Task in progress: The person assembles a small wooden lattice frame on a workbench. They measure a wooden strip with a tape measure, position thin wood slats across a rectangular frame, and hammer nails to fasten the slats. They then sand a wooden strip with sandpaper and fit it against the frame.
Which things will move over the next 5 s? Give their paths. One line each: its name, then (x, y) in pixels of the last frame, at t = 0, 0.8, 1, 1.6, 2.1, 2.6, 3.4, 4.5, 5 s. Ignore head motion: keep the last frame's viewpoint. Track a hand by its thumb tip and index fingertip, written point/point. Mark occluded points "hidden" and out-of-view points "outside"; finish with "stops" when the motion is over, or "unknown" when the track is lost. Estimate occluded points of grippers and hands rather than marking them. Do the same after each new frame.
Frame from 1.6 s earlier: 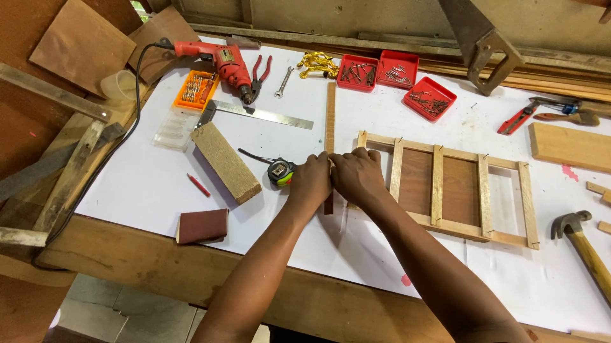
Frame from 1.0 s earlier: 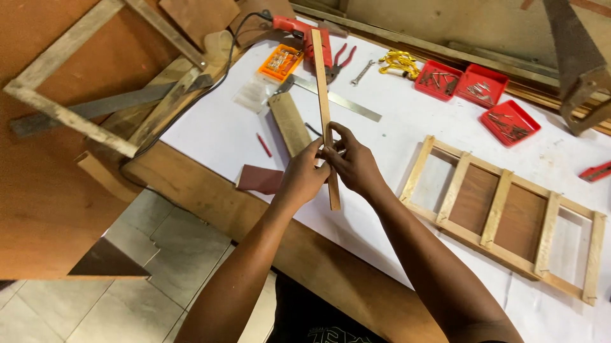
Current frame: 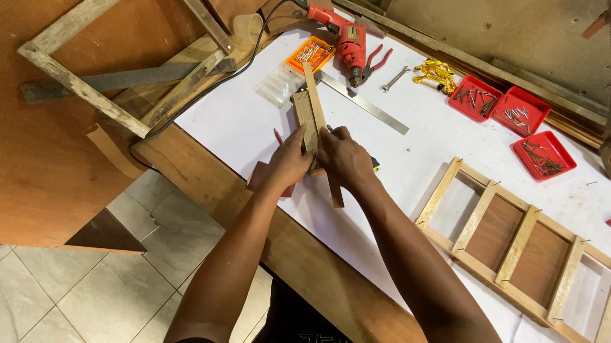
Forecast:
thin wooden strip: (322, 133) (332, 169) (331, 168) (330, 170) (330, 170) (332, 171) (335, 170) (335, 165) (334, 165)
thick wooden block: (307, 130) (319, 164) (319, 159) (316, 168) (316, 168) (321, 167) (326, 168) stops
folded dark red sandpaper: (264, 178) (264, 178) (270, 179) (268, 169) (312, 153) (325, 174) (327, 162) (328, 155) (329, 164)
left hand: (313, 152)/(302, 122) (302, 182)/(294, 149) (285, 194)/(281, 156) (264, 166)/(263, 143) (313, 145)/(312, 139) (340, 207)/(316, 136) (346, 209)/(316, 138) (347, 205)/(315, 136) (347, 203)/(316, 138)
right hand: (319, 150)/(321, 132) (325, 178)/(326, 151) (306, 185)/(305, 158) (273, 196)/(270, 153) (333, 182)/(315, 155) (339, 183)/(325, 168) (342, 170)/(328, 160) (344, 166)/(330, 159) (343, 175)/(332, 167)

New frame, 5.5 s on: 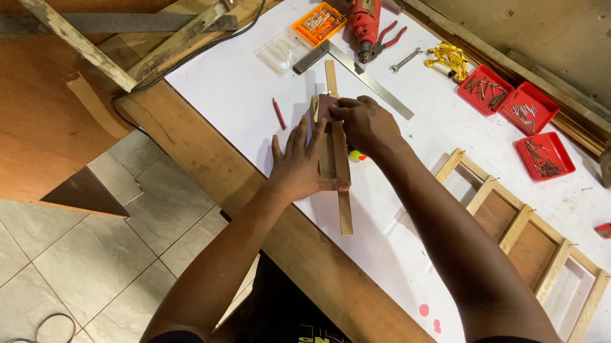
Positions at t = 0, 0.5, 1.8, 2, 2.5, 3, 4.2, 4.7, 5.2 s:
thin wooden strip: (338, 146) (338, 160) (340, 189) (337, 188) (324, 169) (314, 163) (311, 126) (311, 135) (309, 125)
thick wooden block: (328, 143) (327, 149) (328, 177) (330, 181) (317, 165) (307, 156) (305, 146) (303, 148) (309, 149)
folded dark red sandpaper: (327, 108) (334, 164) (330, 142) (328, 144) (318, 130) (308, 135) (309, 137) (309, 165) (303, 113)
left hand: (349, 193)/(322, 117) (350, 193)/(327, 123) (343, 189)/(320, 139) (342, 189)/(319, 136) (331, 176)/(304, 122) (318, 176)/(297, 135) (323, 182)/(301, 119) (326, 206)/(303, 132) (330, 205)/(309, 156)
right hand: (346, 121)/(330, 113) (344, 181)/(335, 171) (340, 161)/(330, 144) (340, 162)/(331, 143) (329, 151)/(320, 125) (318, 157)/(309, 132) (318, 155)/(307, 129) (322, 177)/(308, 167) (316, 126)/(305, 118)

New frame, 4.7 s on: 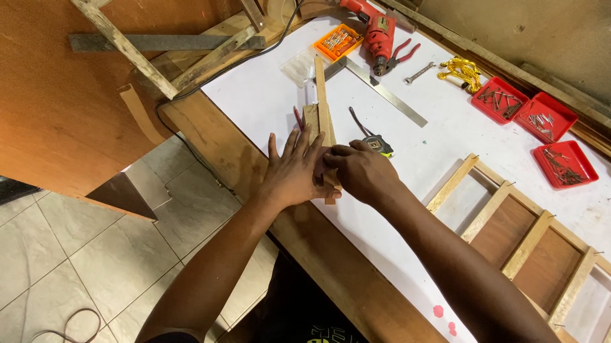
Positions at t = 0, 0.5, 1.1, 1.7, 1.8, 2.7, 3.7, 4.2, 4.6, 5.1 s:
thick wooden block: (318, 147) (324, 148) (317, 134) (324, 151) stops
folded dark red sandpaper: (324, 162) (319, 116) (322, 150) (319, 127) (318, 124) (319, 142) (323, 162) (323, 146) (326, 185) (322, 133)
left hand: (339, 201)/(319, 133) (343, 200)/(324, 155) (342, 208)/(323, 199) (310, 113)/(329, 106) (315, 113)/(326, 109) (313, 111)/(326, 108) (318, 124)/(321, 111) (304, 123)/(322, 113) (298, 129)/(321, 112) (298, 129)/(321, 113)
right hand: (335, 173)/(323, 164) (331, 128)/(321, 121) (337, 169)/(327, 156) (333, 138)/(323, 133) (334, 133)/(322, 130) (332, 155)/(324, 145) (342, 171)/(327, 157) (340, 157)/(324, 142) (348, 193)/(328, 176) (342, 137)/(325, 125)

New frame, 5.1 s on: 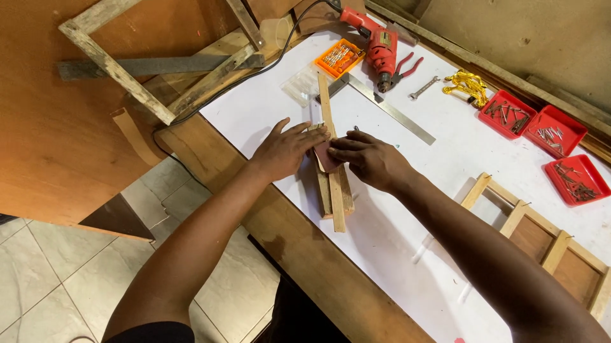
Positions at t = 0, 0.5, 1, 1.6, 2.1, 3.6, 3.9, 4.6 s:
thin wooden strip: (330, 151) (331, 150) (331, 150) (329, 153) (328, 151) (345, 210) (344, 218) (345, 215)
folded dark red sandpaper: (327, 156) (337, 219) (327, 154) (333, 216) (357, 193) (346, 161) (342, 172) (328, 159)
left hand: (301, 151)/(325, 135) (300, 148)/(325, 132) (303, 151)/(325, 133) (331, 161)/(332, 138) (337, 188)/(335, 164) (333, 216)/(352, 209) (335, 230)/(346, 216) (345, 215)/(315, 138)
right hand: (349, 160)/(330, 149) (361, 227)/(340, 209) (349, 155)/(330, 152) (360, 225)/(336, 207) (385, 202)/(363, 187) (367, 174)/(354, 156) (364, 180)/(348, 164) (343, 168)/(328, 154)

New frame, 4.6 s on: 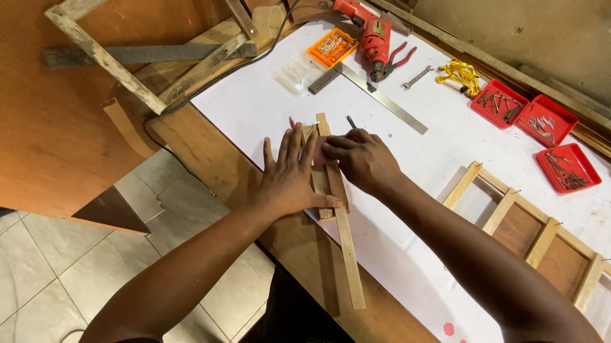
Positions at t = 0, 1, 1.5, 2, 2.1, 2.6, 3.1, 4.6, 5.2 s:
folded dark red sandpaper: (324, 151) (324, 146) (327, 165) (325, 150) (321, 134) (328, 174) (321, 138) (330, 176) (319, 130)
left hand: (340, 208)/(311, 130) (339, 207)/(312, 132) (340, 206)/(312, 133) (341, 207)/(316, 134) (341, 209)/(315, 134) (345, 212)/(317, 137) stops
right hand: (338, 160)/(323, 146) (338, 156)/(325, 153) (339, 177)/(328, 169) (337, 164)/(330, 161) (333, 149)/(323, 145) (342, 190)/(334, 183) (332, 151)/(324, 149) (350, 190)/(334, 183) (326, 139)/(320, 136)

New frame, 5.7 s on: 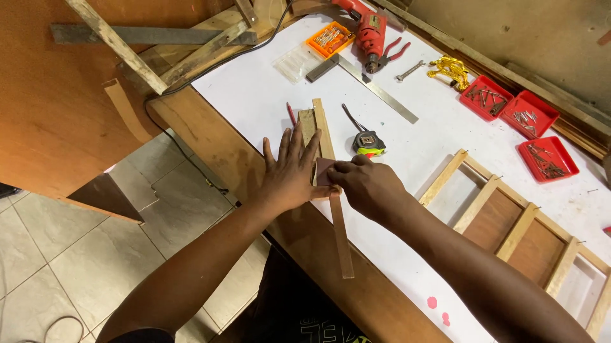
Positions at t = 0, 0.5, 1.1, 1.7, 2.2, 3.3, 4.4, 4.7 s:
thin wooden strip: (332, 187) (333, 186) (333, 186) (336, 186) (339, 186) (356, 177) (393, 130) (501, 176)
folded dark red sandpaper: (327, 172) (301, 138) (258, 131) (253, 138) stops
left hand: (339, 196)/(316, 129) (305, 154)/(303, 119) (264, 154)/(259, 113) (316, 154)/(312, 127) (315, 155)/(314, 117) (377, 170)/(373, 140) (330, 114)/(339, 79) (435, 139)/(442, 85)
right hand: (347, 184)/(332, 180) (313, 151)/(298, 137) (265, 146)/(254, 123) (319, 152)/(328, 127) (320, 146)/(318, 125) (377, 139)/(377, 116) (464, 177)/(474, 164) (548, 238)/(562, 224)

